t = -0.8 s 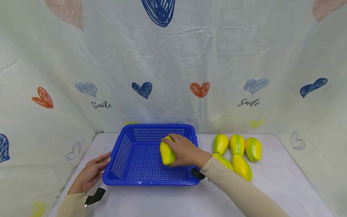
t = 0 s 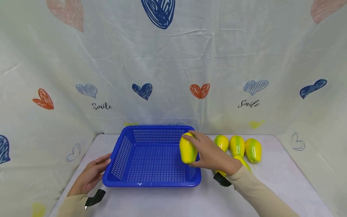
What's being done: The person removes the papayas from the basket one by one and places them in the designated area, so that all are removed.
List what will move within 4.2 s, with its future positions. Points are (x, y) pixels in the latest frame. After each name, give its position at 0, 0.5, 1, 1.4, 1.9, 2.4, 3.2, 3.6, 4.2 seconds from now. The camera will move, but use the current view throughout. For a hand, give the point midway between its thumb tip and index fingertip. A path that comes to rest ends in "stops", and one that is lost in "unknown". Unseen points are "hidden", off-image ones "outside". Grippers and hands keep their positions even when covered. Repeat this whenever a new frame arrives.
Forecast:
yellow-green papaya: (188, 148) (203, 148) (216, 153) (222, 156) (232, 160) (250, 161) (264, 170) (264, 174) (261, 174)
right hand: (185, 152) (201, 151) (214, 157) (219, 162) (230, 166) (248, 167) (262, 174) (263, 179) (261, 180)

